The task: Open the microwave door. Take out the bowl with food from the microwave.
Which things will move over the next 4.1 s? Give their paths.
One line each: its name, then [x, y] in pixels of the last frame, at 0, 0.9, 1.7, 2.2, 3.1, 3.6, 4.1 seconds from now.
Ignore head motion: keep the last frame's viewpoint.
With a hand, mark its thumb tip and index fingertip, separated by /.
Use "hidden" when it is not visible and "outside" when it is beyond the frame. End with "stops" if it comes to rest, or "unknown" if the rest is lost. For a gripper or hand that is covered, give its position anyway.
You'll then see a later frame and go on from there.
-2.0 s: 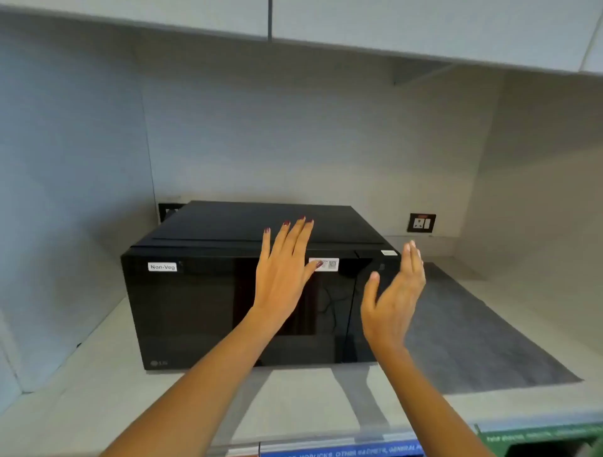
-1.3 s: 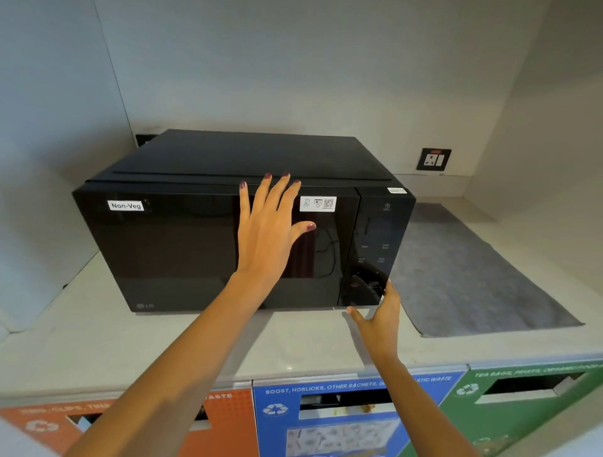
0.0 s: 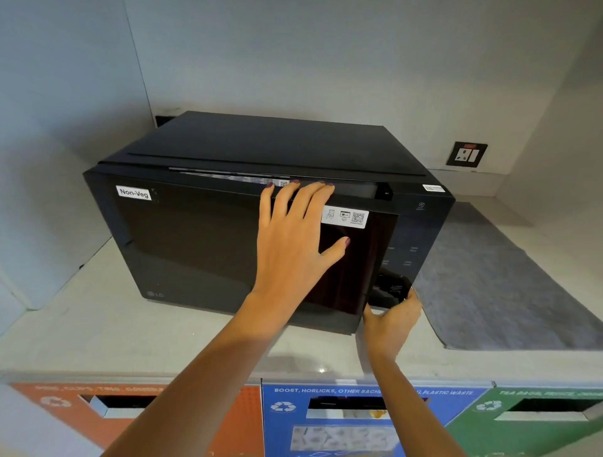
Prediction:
black microwave door: [237, 254] [242, 315] [96, 391] [37, 350] outside stops
left hand: [348, 234]/[326, 188] [298, 280]/[297, 255] outside/[16, 364] outside [74, 362]/[20, 304] [208, 271]/[191, 242] [239, 225]/[222, 202]
right hand: [365, 293]/[405, 288] [319, 258]/[311, 225] [15, 328]/outside outside [145, 292]/[154, 246] [269, 257]/[283, 230] [264, 233]/[283, 206]

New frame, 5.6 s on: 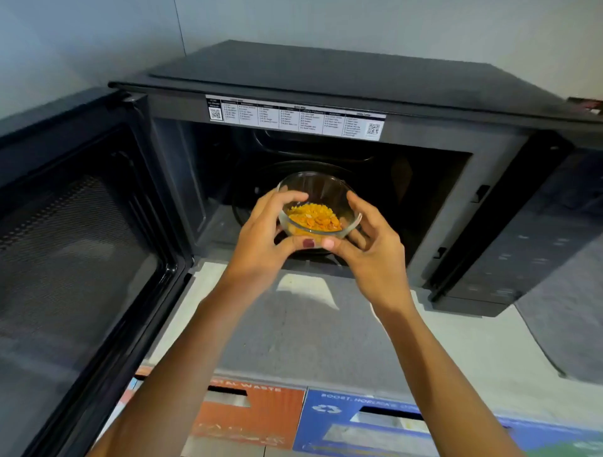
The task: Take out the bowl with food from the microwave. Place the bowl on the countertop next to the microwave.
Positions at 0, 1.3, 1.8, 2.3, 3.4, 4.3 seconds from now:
glass bowl with yellow food: [318, 209] outside outside outside outside outside
left hand: [315, 238]/[307, 196] outside outside [602, 306]/[602, 258] [524, 264]/[540, 240] unknown
right hand: [321, 243]/[347, 194] outside outside outside outside/[599, 266] unknown

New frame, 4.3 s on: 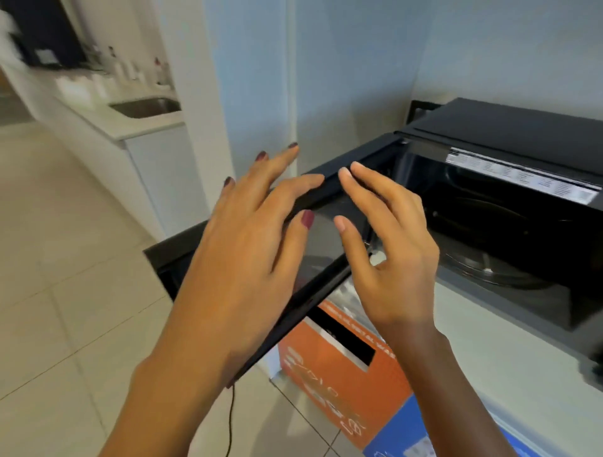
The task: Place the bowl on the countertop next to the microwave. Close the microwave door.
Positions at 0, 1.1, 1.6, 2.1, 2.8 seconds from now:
black microwave door: [297, 256] [400, 304] [444, 283] [438, 256] [435, 247]
left hand: [307, 202]/[328, 168] [477, 274]/[490, 248] [591, 279]/[597, 218] [578, 249]/[596, 189] [576, 228]/[586, 172]
right hand: [345, 215]/[350, 174] [495, 294]/[454, 239] outside outside outside

